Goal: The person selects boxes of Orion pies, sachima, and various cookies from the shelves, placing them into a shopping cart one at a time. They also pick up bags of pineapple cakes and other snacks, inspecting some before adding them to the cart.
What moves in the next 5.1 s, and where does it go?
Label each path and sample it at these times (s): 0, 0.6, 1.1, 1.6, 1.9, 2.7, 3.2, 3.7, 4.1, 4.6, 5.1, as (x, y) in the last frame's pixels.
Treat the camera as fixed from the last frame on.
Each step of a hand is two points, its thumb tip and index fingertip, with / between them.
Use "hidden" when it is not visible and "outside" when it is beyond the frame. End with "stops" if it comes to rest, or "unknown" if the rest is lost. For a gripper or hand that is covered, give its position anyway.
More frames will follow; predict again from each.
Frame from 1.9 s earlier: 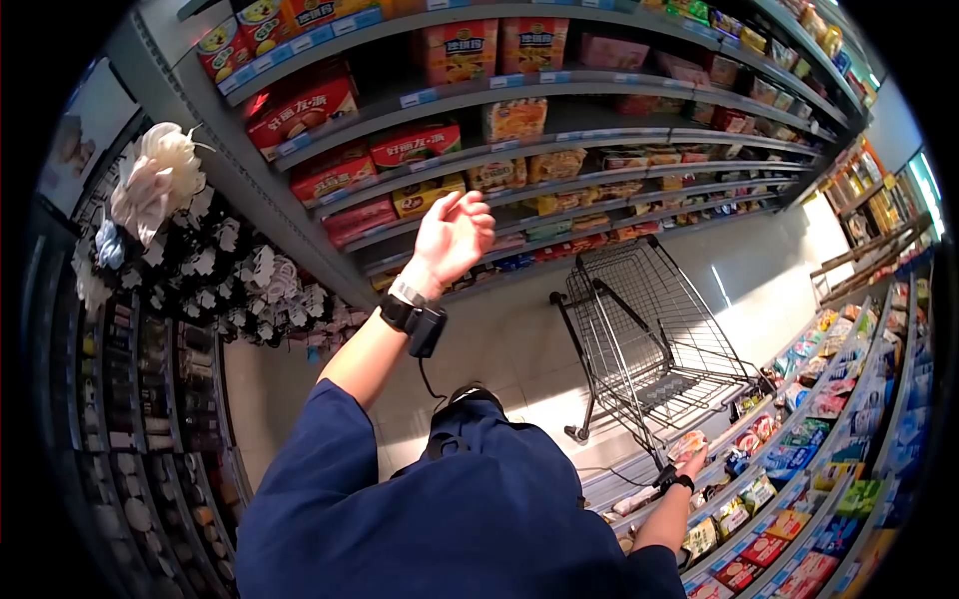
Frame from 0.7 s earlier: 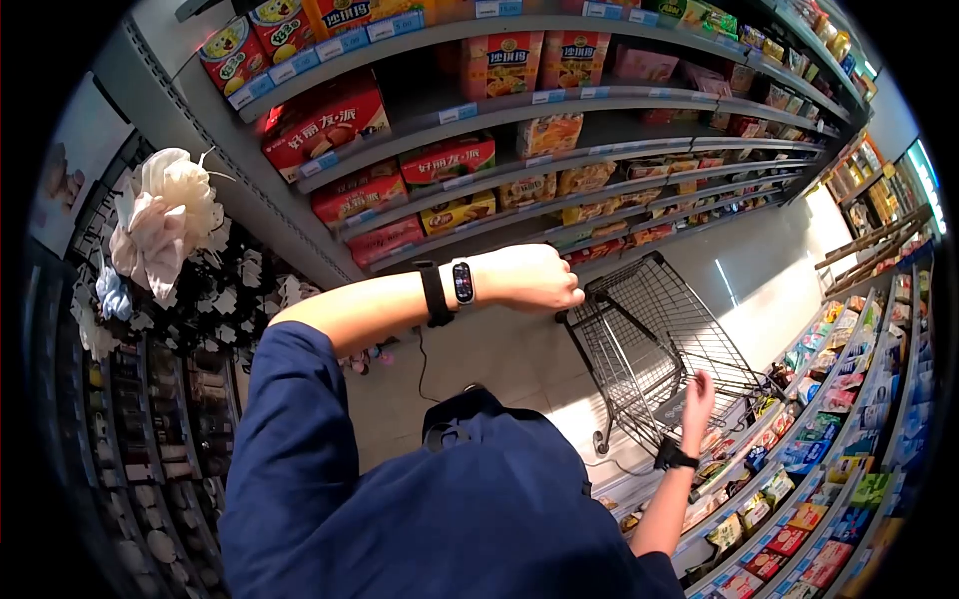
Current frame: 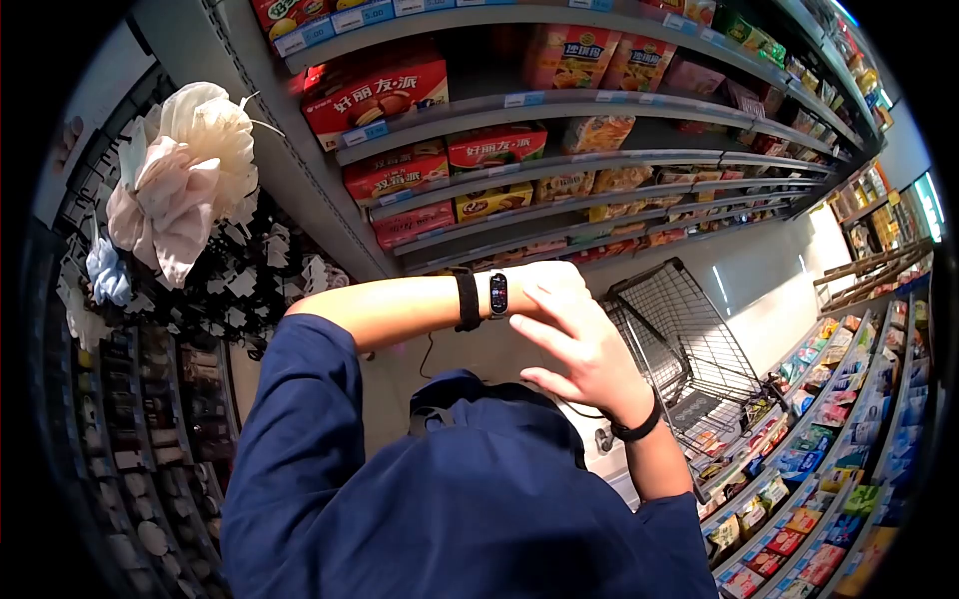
left hand: (576, 314)/(565, 309) (563, 306)/(559, 302) (558, 305)/(561, 303) (553, 311)/(571, 294) (556, 311)/(570, 295) (568, 222)/(570, 215) (534, 178)/(545, 180) (571, 226)/(571, 218) (574, 207)/(578, 204) (566, 198)/(570, 201) (588, 233)/(584, 227)
right hand: (527, 367)/(522, 314) (508, 330)/(506, 270) (526, 325)/(521, 284) (504, 325)/(501, 273) (508, 313)/(512, 259) (504, 288)/(510, 288) (497, 291)/(494, 274) (487, 293)/(488, 276) (491, 302)/(507, 269) (469, 314)/(484, 266) (475, 310)/(491, 266)

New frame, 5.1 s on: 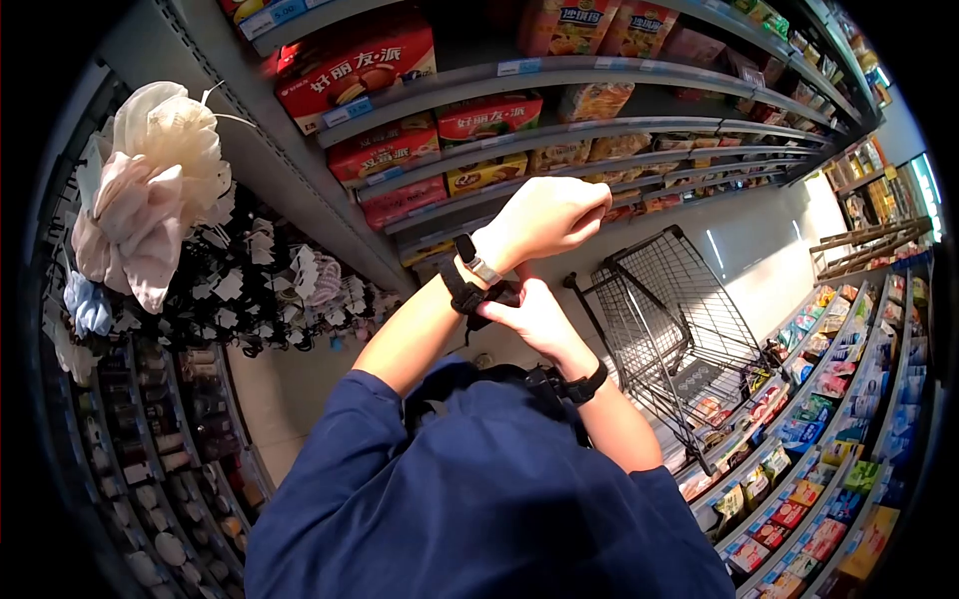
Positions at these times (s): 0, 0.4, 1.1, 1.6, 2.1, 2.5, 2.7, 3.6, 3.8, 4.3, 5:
red Orion choco pie box: (358, 78) (358, 78) (358, 78) (358, 78) (358, 78) (358, 78) (358, 78) (358, 78) (356, 77) (368, 73) (545, 129)
left hand: (598, 212)/(594, 205) (603, 213)/(602, 207) (626, 281)/(629, 283) (627, 275)/(624, 281) (618, 275)/(614, 281) (621, 275)/(617, 282) (565, 223)/(570, 227) (335, 172)/(340, 163) (313, 198)/(316, 189) (312, 210)/(312, 200) (476, 113)/(470, 101)
right hand: (480, 299)/(493, 248) (481, 306)/(497, 245) (673, 147)/(663, 139) (643, 135)/(641, 128) (609, 138)/(602, 135) (616, 125)/(608, 122) (620, 128)/(615, 127) (484, 60)/(490, 24) (423, 55)/(438, 9) (411, 49)/(418, 19) (614, 118)/(629, 97)

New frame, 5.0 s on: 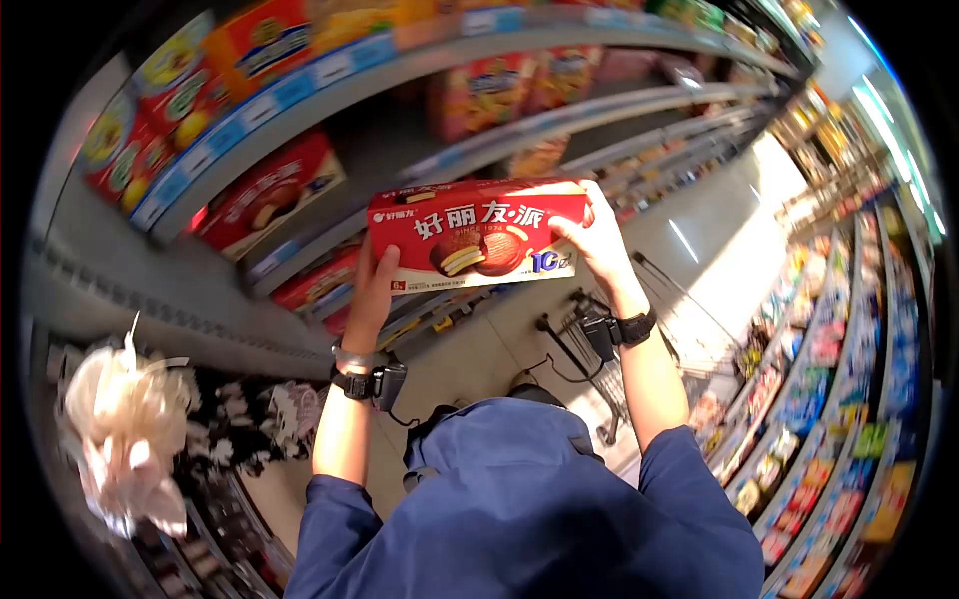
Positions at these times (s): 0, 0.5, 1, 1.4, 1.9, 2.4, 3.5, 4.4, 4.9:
red Orion choco pie box: (477, 237) (685, 317) (732, 350) (646, 377) (628, 382) (630, 376) (609, 389) (614, 389) (629, 404)
left hand: (399, 247)/(392, 224) (645, 273)/(647, 276) (718, 313)/(713, 316) (663, 322)/(658, 324) (635, 323)/(631, 328) (617, 329)/(614, 334) (612, 326)/(607, 329) (597, 318)/(589, 320) (434, 314)/(428, 308)
right hand: (547, 218)/(561, 181) (735, 329)/(732, 318) (761, 363)/(757, 358) (672, 383)/(670, 387) (653, 386)/(651, 387) (642, 372)/(638, 374) (626, 380)/(623, 380) (623, 378)/(621, 382) (650, 326)/(643, 321)

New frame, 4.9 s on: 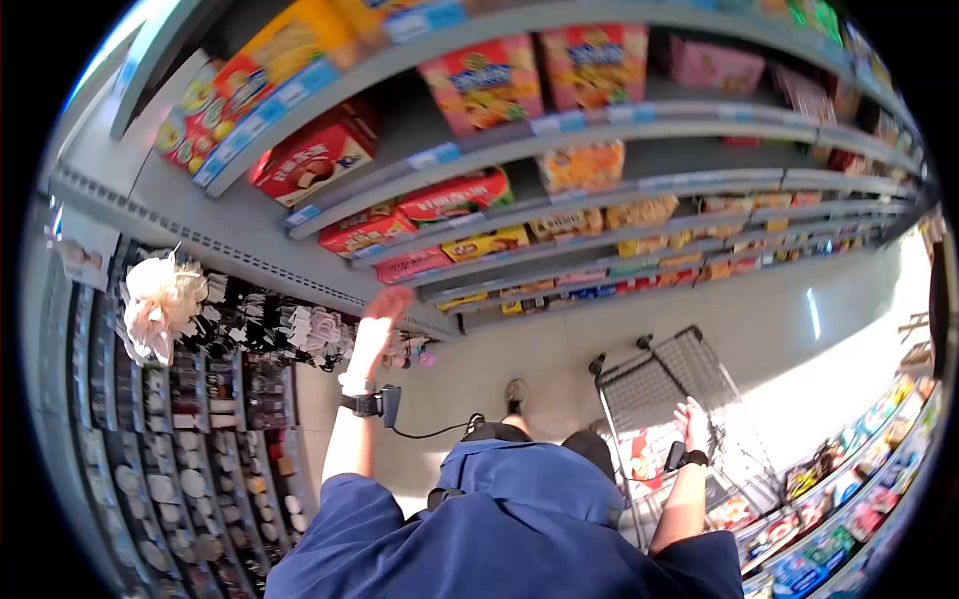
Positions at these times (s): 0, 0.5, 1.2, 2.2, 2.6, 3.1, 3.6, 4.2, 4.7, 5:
red Orion choco pie box: (315, 159) (315, 159) (292, 178) (802, 385) (814, 464) (714, 459) (675, 454) (669, 457) stops
left hand: (399, 296)/(406, 289) (296, 290)/(301, 281) (299, 321)/(306, 313) (778, 334)/(788, 305) (814, 430)/(830, 395) (751, 373)/(753, 356) (668, 396)/(662, 378) (626, 412)/(624, 401) (617, 397)/(616, 386) (586, 379)/(586, 363)
right hand: (689, 400)/(688, 392) (371, 156)/(383, 117) (321, 164)/(333, 127) (846, 424)/(837, 412) (833, 497)/(827, 487) (739, 478)/(742, 476) (697, 466)/(702, 468) (667, 455)/(683, 437) (679, 444)/(691, 442) (684, 462)/(680, 462)

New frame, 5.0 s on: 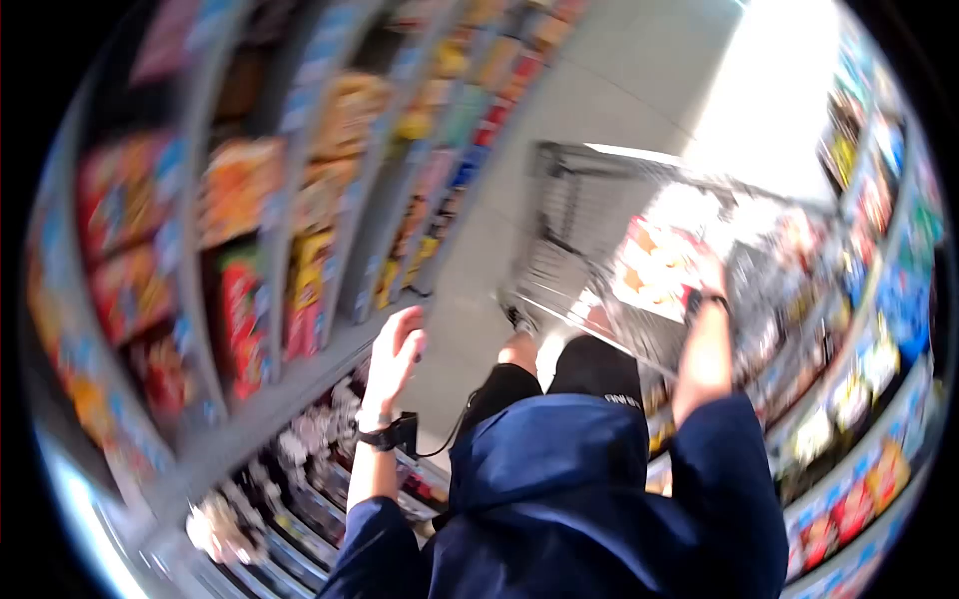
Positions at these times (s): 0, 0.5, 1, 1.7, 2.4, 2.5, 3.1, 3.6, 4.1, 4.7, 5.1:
red and cream Daliyuan pie box: hidden (177, 367) (177, 367) (181, 382) (176, 368) (195, 320) (825, 288) (701, 243) (689, 214) (679, 210) (678, 213)
left hand: (418, 330)/(415, 309) (251, 393)/(248, 377) (198, 447)/(194, 433) (214, 447)/(209, 435) (188, 409)/(174, 378) (192, 370)/(185, 328) (720, 268)/(719, 239) (633, 251)/(621, 243) (502, 286)/(498, 263) (497, 302)/(493, 290) (462, 326)/(461, 314)
right hand: (685, 247)/(681, 249) (601, 184)/(600, 181) (160, 380)/(157, 369) (166, 381)/(158, 366) (162, 386)/(140, 341) (174, 332)/(167, 265) (898, 333)/(907, 282) (695, 304)/(747, 216) (679, 238)/(686, 192) (683, 231)/(681, 193) (671, 232)/(681, 196)

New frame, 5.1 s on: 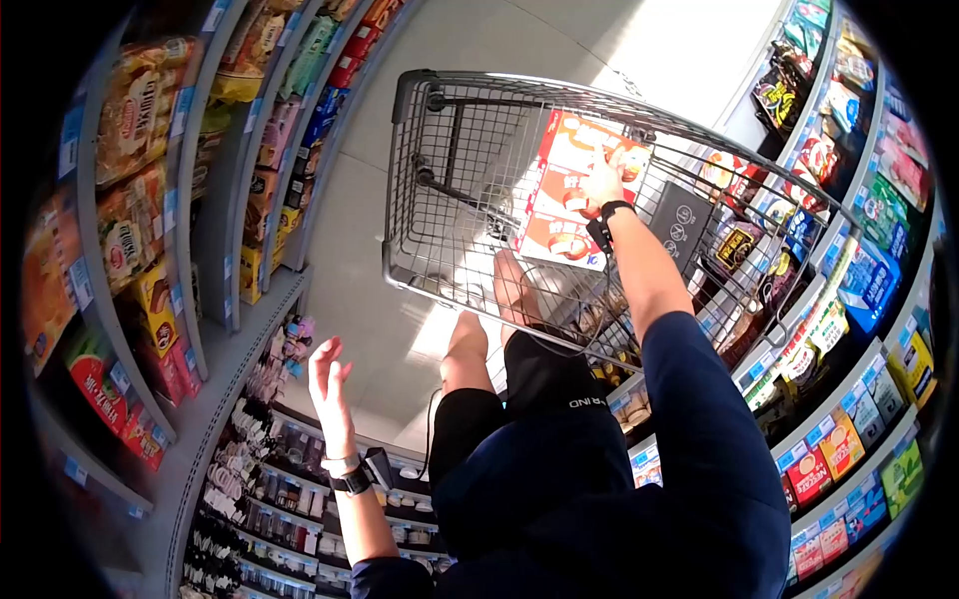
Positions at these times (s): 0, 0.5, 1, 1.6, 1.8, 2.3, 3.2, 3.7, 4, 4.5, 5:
red and orange pie box: (142, 436) (142, 436) (142, 436) (142, 436) (140, 437) (160, 473) (217, 505) (211, 477) (231, 461) (318, 470) (361, 473)
red and green Orion pie box: (96, 380) (96, 380) (96, 380) (96, 380) (106, 384) (115, 289) (97, 357) (241, 302) (549, 195) (476, 206) (476, 218)
left hand: (336, 359)/(331, 338) (307, 393)/(301, 372) (204, 494)/(192, 480) (146, 480)/(134, 474) (141, 457)/(123, 463) (170, 502)/(153, 507) (216, 545)/(198, 526) (202, 528)/(172, 498) (223, 517)/(190, 482) (310, 513)/(267, 474) (350, 508)/(309, 466)
right hand: (585, 176)/(599, 133) (563, 176)/(566, 165) (502, 234)/(511, 238) (132, 392)/(135, 368) (96, 424)/(85, 406) (84, 302)/(73, 279) (75, 398)/(69, 363) (287, 383)/(280, 337) (590, 241)/(587, 226) (508, 222)/(513, 222) (512, 219)/(521, 220)

